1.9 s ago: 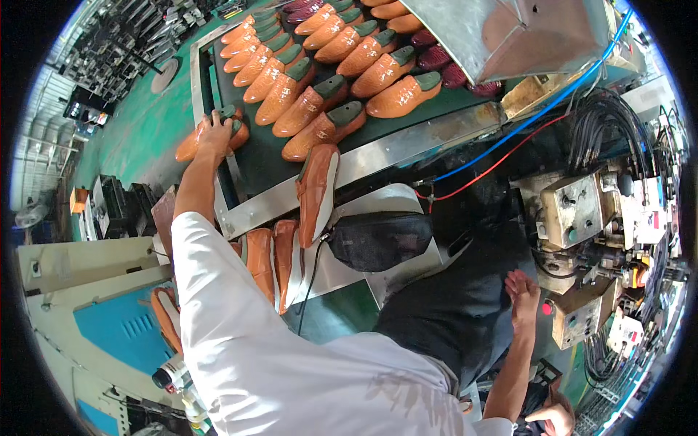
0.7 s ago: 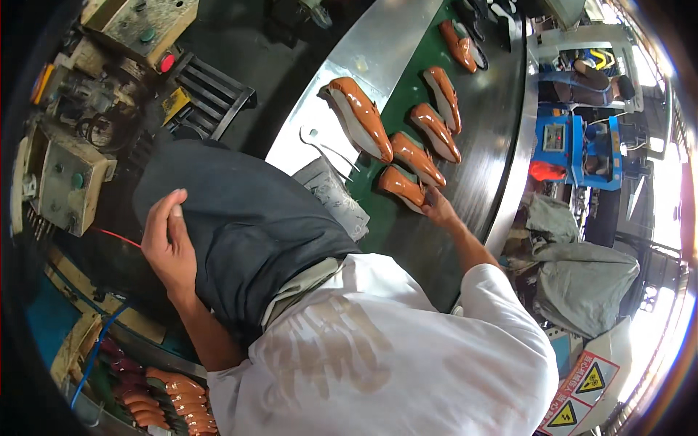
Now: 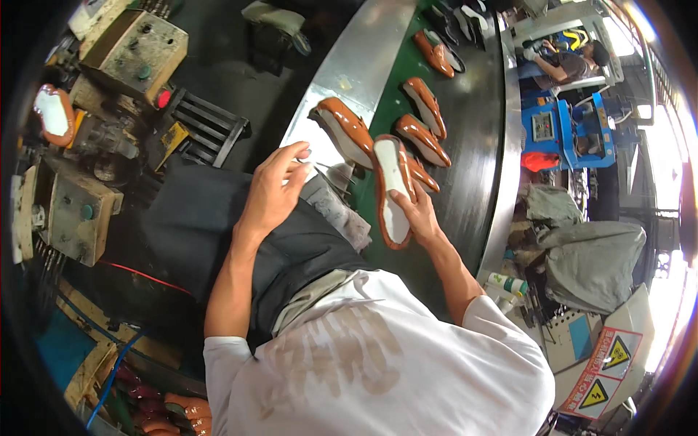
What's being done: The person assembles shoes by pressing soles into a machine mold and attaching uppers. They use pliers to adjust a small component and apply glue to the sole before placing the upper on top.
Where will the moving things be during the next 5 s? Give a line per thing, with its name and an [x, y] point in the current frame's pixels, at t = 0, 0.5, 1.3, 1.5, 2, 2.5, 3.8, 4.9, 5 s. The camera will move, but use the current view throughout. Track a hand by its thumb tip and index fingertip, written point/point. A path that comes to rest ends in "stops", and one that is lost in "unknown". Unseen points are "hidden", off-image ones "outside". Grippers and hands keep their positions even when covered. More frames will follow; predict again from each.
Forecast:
glossy tan loafer on green last: [55, 116] [55, 116] [55, 116] [55, 116] [55, 116] [41, 168] [82, 207] outside outside
glossy tan loafer on green last: [394, 192] [170, 220] [167, 245] [135, 233] [157, 140] hidden hidden hidden hidden
left hand: [308, 167]/[308, 145] [167, 207]/[150, 185] [216, 242]/[172, 210] [175, 221]/[131, 191] [81, 158]/[84, 156] [30, 201]/[39, 159] [103, 235]/[91, 226] [237, 417]/[233, 429] outside
right hand: [393, 193]/[398, 180] [226, 217]/[212, 164] [217, 228]/[186, 179] [206, 223]/[173, 162] [228, 178]/[195, 153] [81, 110]/[62, 91] unknown

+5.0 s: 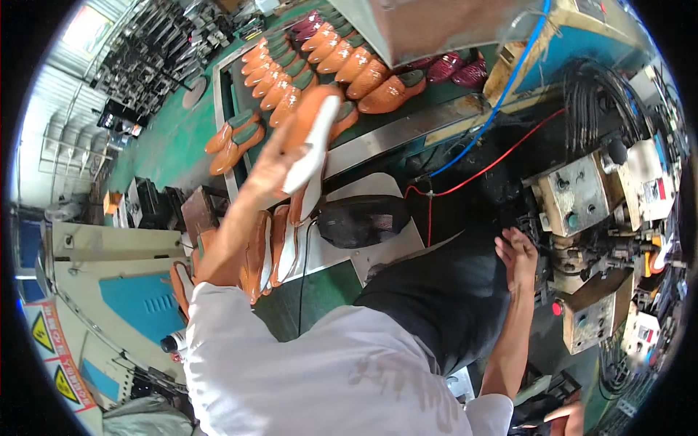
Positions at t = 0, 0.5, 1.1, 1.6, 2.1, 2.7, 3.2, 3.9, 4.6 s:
glossy tan loafer on green last: [305, 140] [251, 156] [243, 144] hidden hidden hidden [255, 150] stops
glossy tan loafer on green last: outside outside outside outside outside [498, 379] [477, 293] [484, 307] [470, 340]
left hand: [307, 149]/[290, 118] [240, 183]/[258, 159] [278, 141]/[277, 141] [492, 321]/[507, 324] [478, 351]/[487, 356] [526, 362]/[533, 364] [496, 258]/[498, 251] [509, 266]/[520, 272] [507, 320]/[513, 319]
right hand: [516, 235]/[512, 228] [523, 246]/[521, 242] [530, 297]/[527, 290] outside [347, 395]/[339, 396] [473, 372]/[464, 370] [468, 300]/[466, 302] [469, 315]/[466, 313] [490, 337]/[484, 319]

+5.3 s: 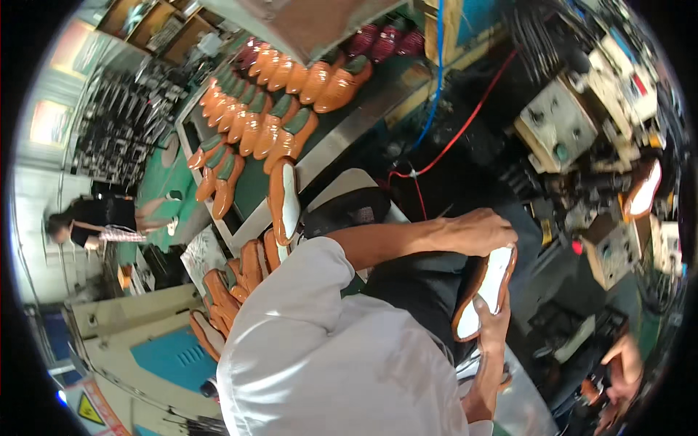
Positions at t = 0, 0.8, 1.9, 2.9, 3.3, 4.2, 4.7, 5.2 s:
glossy tan loafer on green last: [642, 190] hidden [630, 179] [555, 173] [542, 191] [589, 208] [530, 204] [291, 132]
glossy tan loafer on green last: [485, 288] [519, 294] [616, 284] [653, 182] [650, 185] [656, 168] [660, 158] [660, 158]
left hand: [503, 246]/[510, 242] [506, 312]/[542, 304] [642, 163]/[635, 174] [527, 145]/[533, 171] [519, 165]/[520, 193] [565, 219]/[565, 189] [524, 201]/[521, 182] [303, 160]/[293, 146]
right hand: [476, 299]/[499, 277] [494, 281]/[538, 286] [581, 295]/[606, 283] [620, 184]/[638, 173] [615, 186]/[636, 174] [644, 151]/[659, 144] [576, 174]/[560, 162] [510, 167]/[502, 160]

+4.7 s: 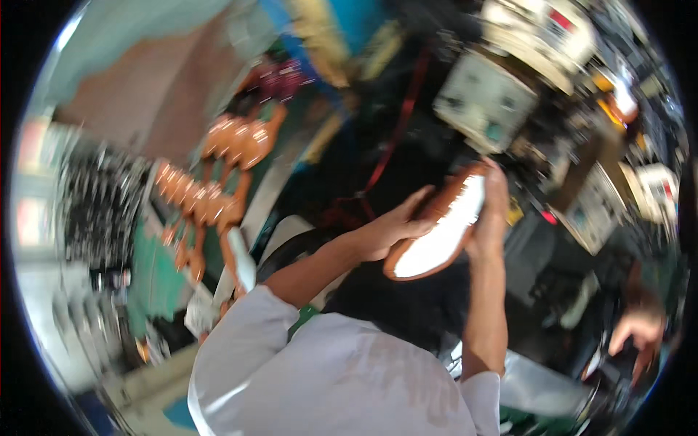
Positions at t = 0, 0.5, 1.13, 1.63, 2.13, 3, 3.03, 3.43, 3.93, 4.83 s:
glossy tan loafer on green last: hidden [163, 235] [163, 235] [170, 222] [177, 230] stops
glossy tan loafer on green last: hidden [183, 264] [198, 245] [196, 245] [196, 245] [196, 245] [196, 245] [199, 254] [196, 248] [177, 227]
glossy tan loafer on green last: [440, 223] [212, 215] [202, 256] [202, 256] [202, 256] [202, 256] [202, 256] [202, 256] [194, 246] [174, 221]
left hand: [432, 223]/[437, 194] [230, 233]/[222, 221] [207, 247]/[197, 239] [193, 219]/[181, 207] [192, 230]/[181, 220] [200, 228]/[187, 214] [205, 235]/[191, 218] [225, 253]/[205, 233] [218, 244]/[196, 232] [191, 226]/[176, 218]
right hand: [494, 171]/[476, 159] [410, 189]/[407, 179] [396, 170]/[396, 147] [150, 137]/[133, 135] [150, 138]/[139, 135] [152, 143]/[139, 141] [158, 150]/[145, 147] [344, 194]/[332, 184] [191, 158]/[172, 157] [145, 142]/[139, 130]

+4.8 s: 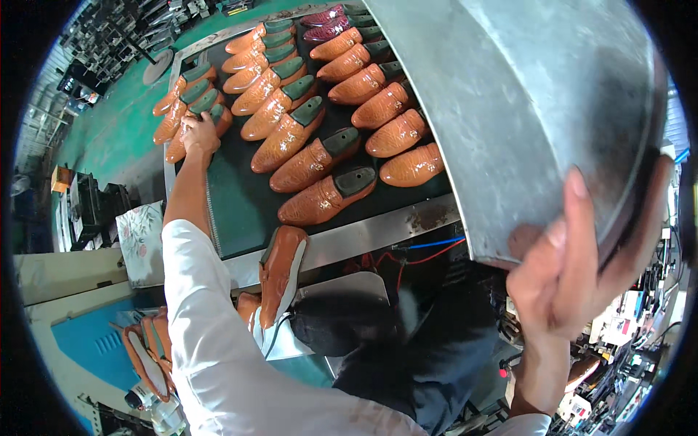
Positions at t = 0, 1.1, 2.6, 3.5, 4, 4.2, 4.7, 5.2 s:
glossy tan loafer on green last: [207, 131] [190, 117] hidden hidden hidden hidden hidden hidden
glossy tan loafer on green last: hidden hidden [311, 425] outside [481, 418] [480, 422] [464, 422] [463, 407]
left hand: [210, 139]/[200, 112] [192, 121]/[199, 92] [442, 414]/[444, 414] outside [506, 404]/[516, 407] [478, 429]/[505, 430] outside/[488, 434] [489, 390]/[490, 384]
right hand: [582, 221]/[586, 162] [579, 282]/[615, 206] [297, 421]/outside outside [460, 421]/[475, 417] [461, 411]/[484, 416] [451, 407]/[475, 414] [433, 417]/[464, 414]

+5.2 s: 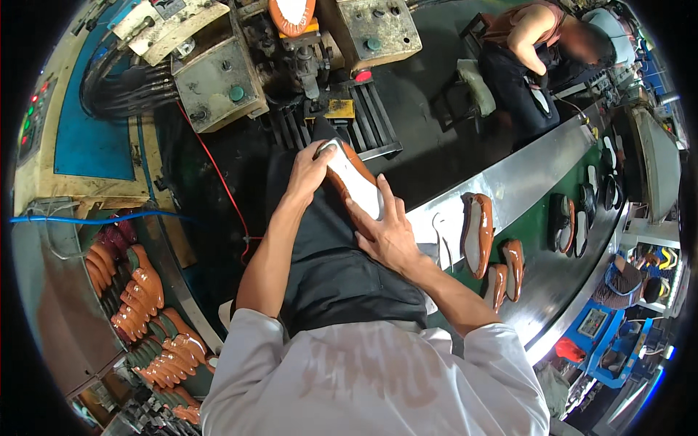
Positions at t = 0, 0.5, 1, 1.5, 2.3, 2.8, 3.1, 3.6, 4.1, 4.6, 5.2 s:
glossy tan loafer on green last: [292, 13] [292, 13] [269, 0] [223, 149] [258, 130] [278, 149] [312, 195] [335, 224] [331, 224] stops
glossy tan loafer on green last: [354, 187] [367, 163] outside outside hidden hidden hidden hidden hidden hidden hidden
metal pliers: [441, 237] [441, 237] [441, 237] [441, 237] [441, 237] [441, 237] [441, 232] [442, 223] [442, 215] [352, 177] [346, 177]
left hand: [332, 146]/[332, 138] [299, 100]/[301, 98] [258, 4]/outside [214, 193]/[217, 141] [269, 167]/[228, 131] [288, 179]/[251, 143] [315, 226]/[288, 179] [334, 249]/[316, 205] [335, 238]/[314, 204] [333, 239]/[311, 206] [327, 238]/[310, 208]
right hand: [364, 235]/[349, 200] [372, 212]/[364, 182] [329, 32]/outside [285, 28]/outside outside [246, 21]/outside [300, 153]/[306, 132] [418, 198]/[426, 187] [436, 209]/[430, 203] [367, 185]/[368, 173] [362, 180]/[365, 171]

